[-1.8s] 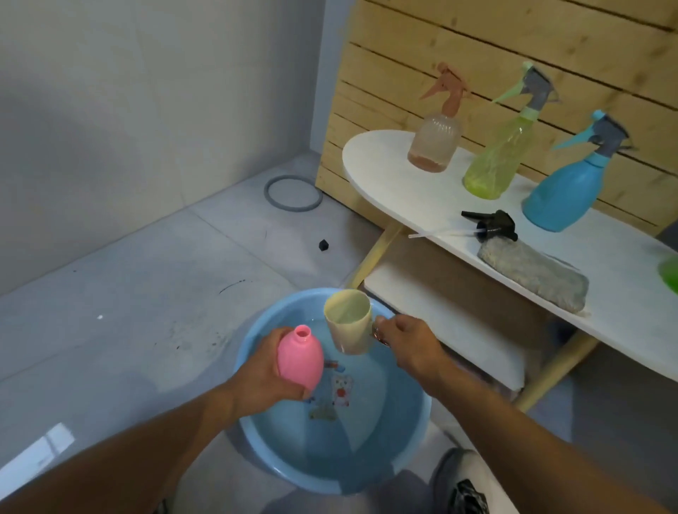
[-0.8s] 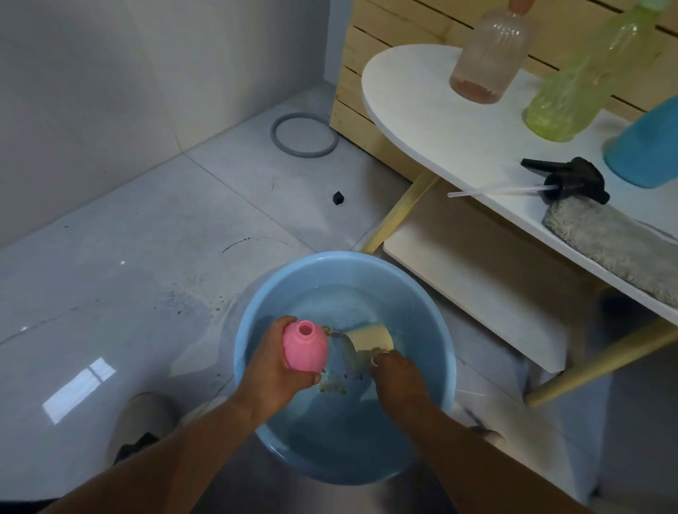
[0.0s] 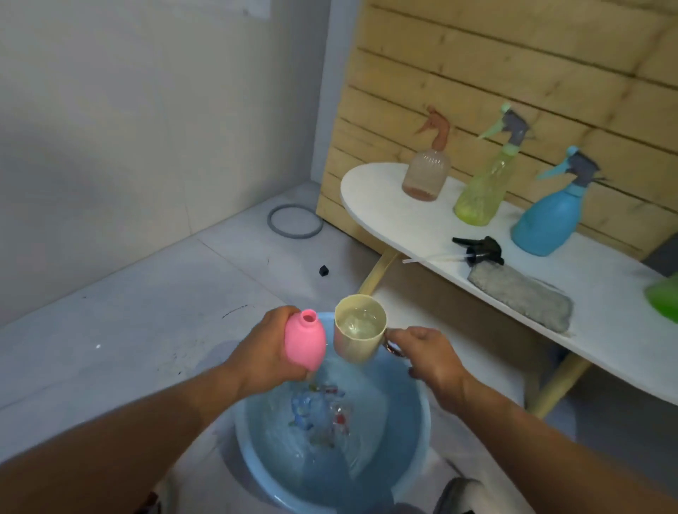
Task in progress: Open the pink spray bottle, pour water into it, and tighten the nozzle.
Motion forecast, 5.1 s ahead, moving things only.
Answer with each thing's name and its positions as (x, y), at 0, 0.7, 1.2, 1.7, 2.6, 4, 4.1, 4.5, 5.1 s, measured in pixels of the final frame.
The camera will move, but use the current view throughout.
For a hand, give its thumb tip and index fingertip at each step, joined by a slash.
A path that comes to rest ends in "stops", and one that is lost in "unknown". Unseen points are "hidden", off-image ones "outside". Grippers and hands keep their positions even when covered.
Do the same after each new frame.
pink spray bottle body: (305, 341) (317, 308) (322, 308) (330, 315) stops
cream mug with gold handle: (359, 329) (392, 238) (383, 253) (382, 259) (373, 260) (368, 253) stops
left hand: (311, 377)/(303, 317) (312, 339)/(327, 272) (313, 338)/(334, 280) (322, 345)/(342, 285) (319, 346)/(339, 285) (317, 347)/(338, 282) stops
right hand: (385, 335)/(397, 345) (428, 228)/(451, 247) (417, 241)/(439, 265) (416, 247)/(442, 267) (407, 248)/(433, 268) (403, 243)/(426, 263) stops

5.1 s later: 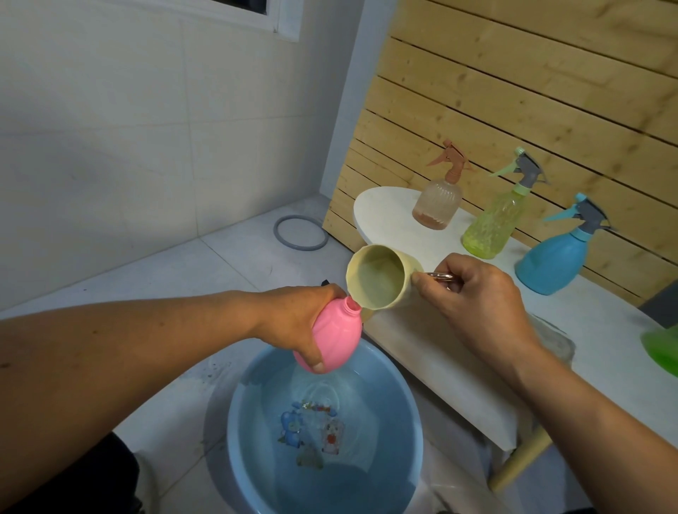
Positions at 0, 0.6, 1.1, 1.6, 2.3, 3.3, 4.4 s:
cream mug with gold handle: (382, 278) (383, 274) (383, 273) (383, 272) (383, 270) (383, 265) (381, 255)
left hand: (326, 367)/(350, 300) (326, 367)/(350, 299) (326, 367)/(349, 301) (327, 368)/(350, 300) (328, 367)/(350, 299) (329, 366)/(349, 298) (341, 356)/(353, 289)
right hand: (419, 272)/(444, 296) (419, 271)/(444, 294) (419, 270)/(440, 291) stops

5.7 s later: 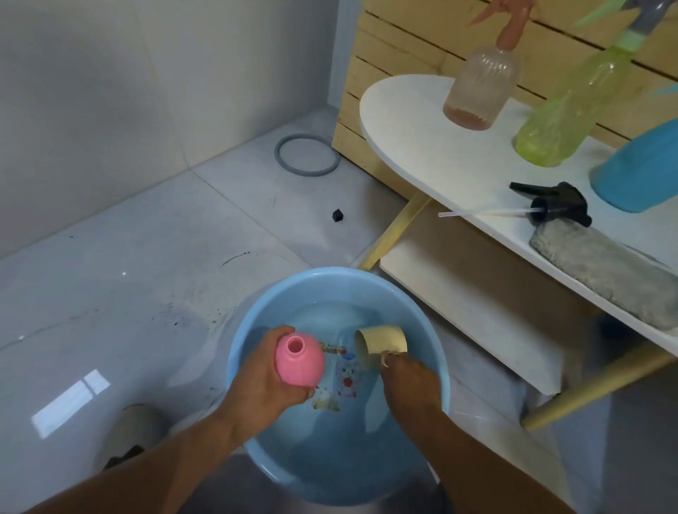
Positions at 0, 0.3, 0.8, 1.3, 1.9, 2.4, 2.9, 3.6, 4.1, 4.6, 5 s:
pink spray bottle body: (300, 360) (299, 354) (297, 333) (286, 255) (336, 254) (345, 264) (345, 272) (339, 273) (340, 277) stops
cream mug with gold handle: (380, 347) (363, 351) (349, 338) (401, 239) (452, 137) (438, 163) (434, 175) (418, 188) (413, 189) stops
left hand: (315, 397)/(298, 336) (318, 387)/(299, 329) (313, 369)/(293, 306) (302, 300)/(290, 194) (345, 314)/(347, 197) (353, 318)/(360, 216) (350, 327)/(362, 221) (343, 328)/(357, 222) (342, 333)/(359, 227) (340, 337)/(358, 230) (338, 337)/(356, 231)
right hand: (396, 367)/(387, 362) (384, 370)/(376, 366) (368, 344)/(384, 360) (462, 237)/(488, 261) (537, 133)/(585, 187) (510, 158)/(571, 222) (511, 167)/(568, 230) (494, 180)/(531, 238) (490, 184)/(530, 239) (486, 184)/(525, 238) (488, 188)/(523, 235)

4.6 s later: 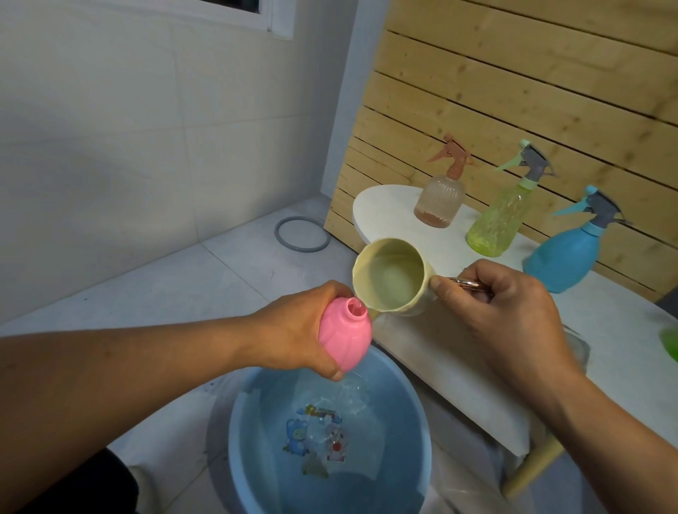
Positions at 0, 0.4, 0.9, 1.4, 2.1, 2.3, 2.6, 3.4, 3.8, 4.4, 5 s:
right hand: (435, 276)/(459, 307) (436, 278)/(458, 306) (434, 278)/(459, 307) (432, 277)/(458, 305) (434, 279)/(458, 304) (434, 279)/(459, 304) (432, 278)/(459, 304) (430, 279)/(457, 305) (431, 279)/(451, 300) stops

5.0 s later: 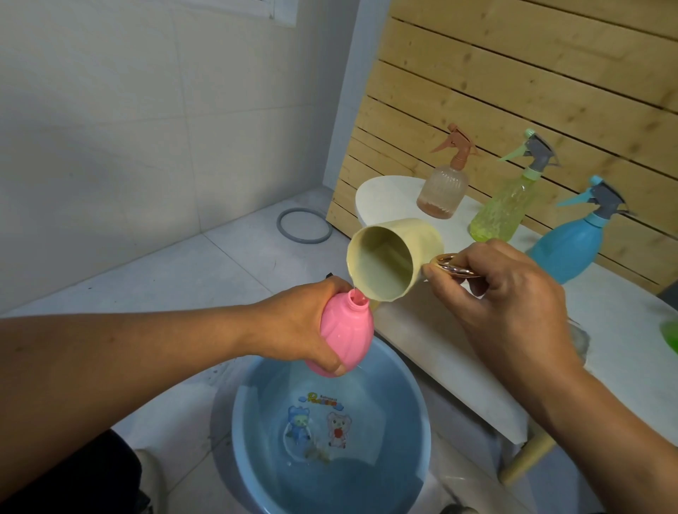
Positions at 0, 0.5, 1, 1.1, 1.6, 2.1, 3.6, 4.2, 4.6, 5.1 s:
pink spray bottle body: (344, 332) (344, 332) (344, 332) (344, 332) (345, 327) (348, 309) (308, 364) (302, 332) (321, 309) (358, 279)
cream mug with gold handle: (393, 259) (392, 254) (391, 250) (392, 249) (394, 241) (423, 234) (350, 409) (372, 356) (409, 293) (447, 187)
left hand: (346, 369)/(357, 296) (344, 370)/(356, 296) (345, 370)/(356, 296) (347, 370)/(356, 295) (350, 363)/(358, 290) (358, 341)/(361, 269) (321, 393)/(307, 339) (324, 360)/(298, 309) (338, 338)/(320, 273) (378, 315)/(366, 230)
right hand: (433, 267)/(449, 285) (428, 268)/(446, 281) (426, 268)/(445, 276) (427, 268)/(446, 275) (430, 261)/(448, 272) (482, 238)/(474, 275) (358, 419)/(357, 421) (386, 373)/(400, 393) (448, 295)/(459, 317) (500, 183)/(505, 204)

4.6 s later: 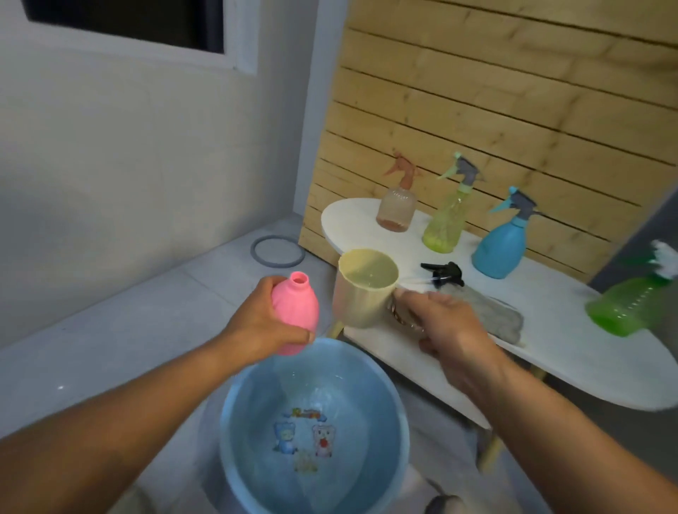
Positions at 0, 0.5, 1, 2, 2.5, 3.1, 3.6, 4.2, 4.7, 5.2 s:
pink spray bottle body: (295, 313) (322, 280) (325, 287) (322, 288) (324, 288) (324, 289) (326, 292) stops
cream mug with gold handle: (364, 287) (382, 200) (360, 211) (352, 226) (354, 227) stops
left hand: (311, 337)/(292, 281) (340, 307)/(326, 240) (339, 314)/(326, 261) (336, 320)/(325, 261) (339, 319)/(327, 259) (340, 321)/(329, 261) (340, 323)/(329, 263) stops
right hand: (395, 285)/(406, 302) (419, 193)/(426, 210) (391, 213)/(412, 239) (382, 227)/(400, 245) stops

